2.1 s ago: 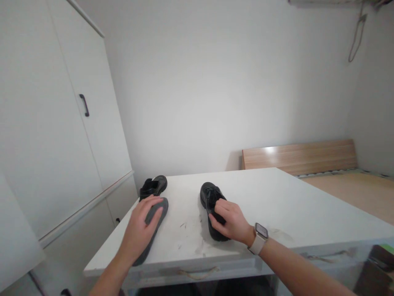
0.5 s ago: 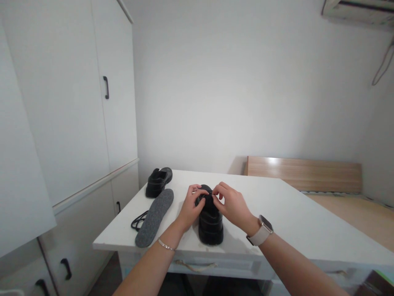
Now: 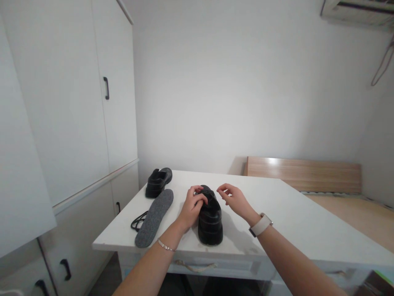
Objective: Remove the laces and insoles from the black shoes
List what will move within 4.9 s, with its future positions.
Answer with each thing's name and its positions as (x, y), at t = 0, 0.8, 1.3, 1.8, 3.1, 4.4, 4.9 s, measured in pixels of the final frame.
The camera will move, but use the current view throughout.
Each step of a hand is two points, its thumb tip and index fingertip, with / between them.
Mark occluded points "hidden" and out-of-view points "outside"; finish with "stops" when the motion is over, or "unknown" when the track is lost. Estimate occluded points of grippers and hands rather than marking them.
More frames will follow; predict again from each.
left hand: (202, 200)/(208, 205) (202, 195)/(203, 195) (201, 190)/(197, 187) (201, 190)/(196, 186) (202, 186)/(201, 187) (201, 192)/(201, 193) (206, 184)/(206, 183)

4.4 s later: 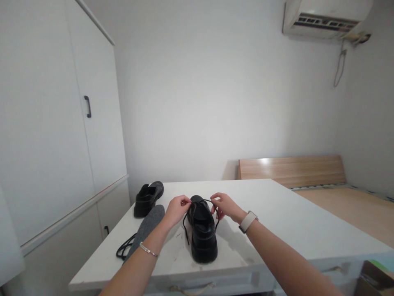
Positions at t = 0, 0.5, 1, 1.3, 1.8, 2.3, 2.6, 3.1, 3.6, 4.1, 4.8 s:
black shoelace: (201, 204) (200, 204) (199, 202) (199, 204) (200, 198) (201, 205) (197, 200) (199, 187) (190, 192) (166, 200) (159, 229)
left hand: (191, 204)/(192, 205) (196, 196)/(196, 194) (190, 200)/(190, 195) (186, 202)/(190, 193) (185, 191)/(187, 192) (198, 202)/(196, 207) (193, 199)/(194, 202) (188, 190)/(187, 192) (160, 193)/(157, 196) (174, 167)/(178, 181) (159, 232)/(177, 201)
right hand: (209, 200)/(209, 201) (205, 204)/(206, 204) (204, 193)/(206, 194) (216, 195)/(210, 191) (224, 192)/(218, 190) (203, 200)/(205, 203) (200, 192)/(201, 195) (212, 197)/(213, 193) (223, 171)/(222, 173) (171, 183)/(168, 180) (205, 226)/(199, 204)

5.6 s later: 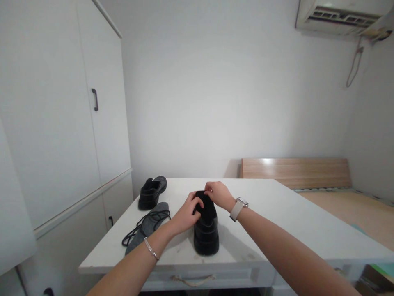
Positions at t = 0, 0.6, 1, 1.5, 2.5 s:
left hand: (196, 215)/(205, 204) (199, 214)/(202, 196) stops
right hand: (207, 193)/(206, 193) (191, 211)/(193, 208) unknown

